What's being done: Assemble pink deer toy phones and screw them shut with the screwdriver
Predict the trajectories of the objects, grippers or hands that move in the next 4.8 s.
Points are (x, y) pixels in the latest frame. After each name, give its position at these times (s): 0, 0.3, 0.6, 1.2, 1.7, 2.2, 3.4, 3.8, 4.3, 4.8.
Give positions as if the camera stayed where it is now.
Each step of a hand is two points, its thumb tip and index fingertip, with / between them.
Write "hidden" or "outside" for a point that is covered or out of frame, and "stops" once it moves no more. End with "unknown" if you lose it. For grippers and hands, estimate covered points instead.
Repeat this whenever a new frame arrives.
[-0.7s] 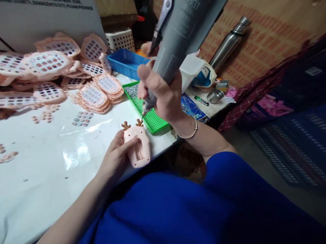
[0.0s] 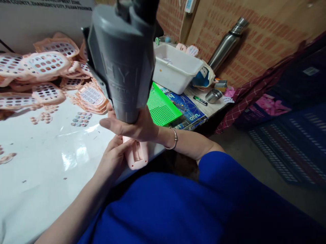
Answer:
gray electric screwdriver: (124, 64) (173, 34) (179, 49) (183, 35) (156, 59) (133, 67) (183, 34) (145, 59) (138, 87) (131, 48)
pink deer toy phone with antlers: (137, 150) (138, 157) (144, 165) (120, 134) (117, 135) (119, 135) (119, 135) (116, 136) (108, 133) (96, 152)
left hand: (142, 139)/(137, 133) (145, 146)/(141, 141) (149, 164)/(147, 153) (130, 137)/(121, 127) (129, 136)/(122, 125) (133, 137)/(123, 128) (125, 133)/(118, 124) (126, 134)/(118, 123) (129, 133)/(123, 121) (97, 157)/(93, 150)
right hand: (86, 127)/(116, 124) (130, 77)/(140, 75) (154, 67)/(160, 65) (150, 58)/(158, 58) (95, 108)/(123, 109) (97, 128)/(124, 122) (150, 54)/(156, 60) (69, 117)/(119, 124) (92, 129)/(115, 145) (109, 140)/(114, 118)

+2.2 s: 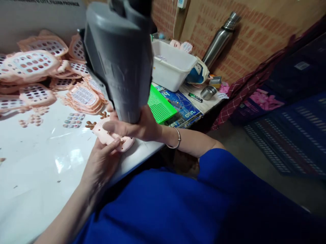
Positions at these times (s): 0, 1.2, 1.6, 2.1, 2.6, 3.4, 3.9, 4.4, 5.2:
gray electric screwdriver: (122, 64) (173, 29) (132, 55) (128, 85) (119, 44) stops
pink deer toy phone with antlers: (113, 135) (113, 135) (110, 136) (102, 133) (90, 153) (44, 167) (23, 226) hidden hidden
left hand: (127, 136)/(117, 128) (119, 133)/(112, 124) (120, 134)/(112, 122) (123, 132)/(117, 120) (91, 158)/(87, 151) (52, 158)/(63, 163) (24, 193)/(55, 192) unknown
right hand: (86, 128)/(116, 121) (138, 50)/(146, 56) (49, 117)/(110, 123) (82, 130)/(108, 145) (100, 140)/(105, 118) (57, 166)/(46, 149) (20, 236)/(20, 207) (67, 183)/(59, 180) (75, 176)/(75, 177)

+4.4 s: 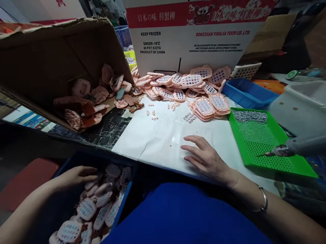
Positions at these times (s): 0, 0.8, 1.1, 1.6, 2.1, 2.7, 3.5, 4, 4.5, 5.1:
open pink phone back shell: (101, 109) (105, 108) (139, 133) (156, 153) (156, 153) (156, 153) (156, 153) (170, 154) (171, 148) (175, 149)
green and brown circuit board: hidden (129, 103) (138, 117) (150, 132) (149, 132) (153, 128) (167, 136) (156, 144) (156, 143) (177, 129)
small round black speaker: hidden hidden (130, 128) (145, 147) (155, 141) (167, 134) (187, 144) (179, 148) (179, 148) (184, 147)
left hand: (105, 167)/(104, 173) (123, 110)/(123, 114) (146, 139)/(141, 147) (155, 130)/(147, 117) (154, 126)/(151, 121) (150, 124)/(148, 120) (161, 140)/(156, 142) (153, 147)/(146, 148) (151, 144)/(146, 148) (180, 147)/(165, 125)
right hand: (186, 154)/(181, 148) (184, 152)/(181, 153) (183, 156)/(180, 155) (164, 134)/(163, 134) (140, 155)/(144, 151) (170, 133)/(160, 131) (188, 143)/(186, 143) (181, 145)/(178, 148) (182, 147)/(182, 149) (180, 132)/(186, 137)

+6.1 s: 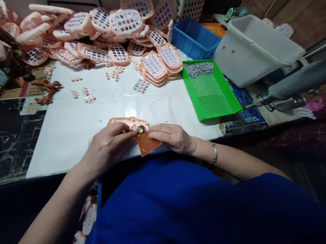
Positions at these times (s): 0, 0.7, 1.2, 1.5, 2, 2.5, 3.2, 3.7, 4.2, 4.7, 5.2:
green and brown circuit board: (149, 143) (149, 144) (143, 117) (139, 116) (138, 114) (139, 114) (133, 115) (134, 115) (131, 117) (129, 119) (129, 120)
left hand: (131, 136)/(139, 134) (130, 131)/(140, 132) (135, 132)/(135, 135) (130, 140)/(137, 137) (124, 145)/(139, 136) (127, 150)/(143, 131) (129, 147)/(141, 133) stops
right hand: (156, 138)/(148, 137) (155, 139)/(149, 139) (145, 118)/(149, 116) (144, 116)/(139, 113) (142, 113)/(132, 104) (143, 113)/(133, 105) (136, 113)/(124, 109) (138, 110)/(128, 102) (132, 113)/(122, 104) (130, 114)/(119, 108) (129, 116)/(116, 111)

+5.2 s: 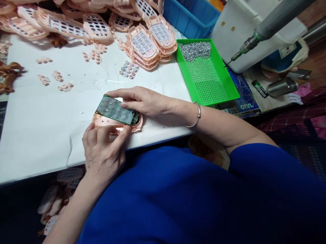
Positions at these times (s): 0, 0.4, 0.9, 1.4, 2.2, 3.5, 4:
gray electric screwdriver: (280, 17) (280, 17) (280, 17) (280, 17) (280, 17) (280, 17) outside
open pink phone back shell: (117, 122) (118, 122) (119, 125) (120, 127) (127, 127) (154, 120) (179, 112)
green and brown circuit board: (117, 110) (117, 113) (119, 120) (122, 123) (130, 124) (153, 119) (179, 112)
left hand: (121, 139)/(132, 123) (120, 140)/(131, 126) (113, 139)/(115, 127) (113, 136)/(102, 112) (125, 136)/(85, 105) (147, 130)/(156, 122) (176, 124)/(181, 121)
right hand: (116, 105)/(100, 100) (117, 107)/(105, 104) (117, 112)/(117, 112) (121, 129)/(116, 117) (130, 133)/(122, 119) outside outside/(270, 7)

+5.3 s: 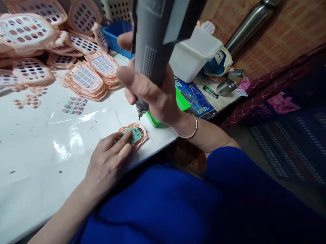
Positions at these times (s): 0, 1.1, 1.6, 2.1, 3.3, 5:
gray electric screwdriver: (159, 41) (143, 54) (144, 57) (141, 54) (216, 16) hidden
open pink phone back shell: (131, 138) (131, 138) (132, 137) (131, 137) (139, 135) hidden
left hand: (127, 145)/(134, 147) (130, 146)/(132, 147) (131, 147)/(133, 147) (130, 147)/(134, 145) (130, 147)/(132, 132) (126, 149)/(126, 138)
right hand: (108, 69)/(121, 55) (82, 92)/(112, 81) (83, 77)/(108, 73) (92, 105)/(110, 82) (170, 44)/(177, 54) unknown

